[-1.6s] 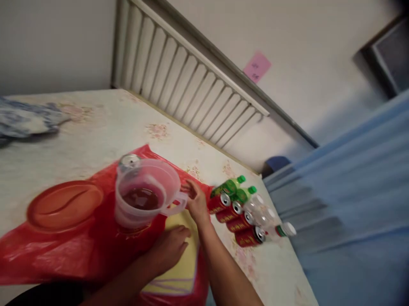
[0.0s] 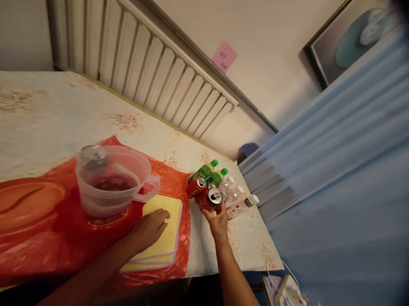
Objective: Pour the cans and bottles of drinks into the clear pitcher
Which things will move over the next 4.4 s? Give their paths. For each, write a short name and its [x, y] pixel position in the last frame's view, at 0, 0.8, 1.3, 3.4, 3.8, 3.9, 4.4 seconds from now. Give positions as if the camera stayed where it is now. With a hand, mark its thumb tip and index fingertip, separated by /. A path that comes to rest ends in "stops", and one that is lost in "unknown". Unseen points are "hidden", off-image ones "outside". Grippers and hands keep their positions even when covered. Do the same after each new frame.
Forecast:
red drink can: [212, 201] [147, 156] [142, 152] hidden [114, 146] stops
left hand: [164, 222]/[170, 220] [161, 227]/[167, 223] [161, 227]/[167, 223] [163, 234]/[170, 227] [162, 229]/[167, 226] [161, 227]/[168, 224] [165, 221]/[170, 220]
right hand: [204, 207]/[213, 194] [167, 155]/[153, 139] [163, 149]/[146, 135] unknown

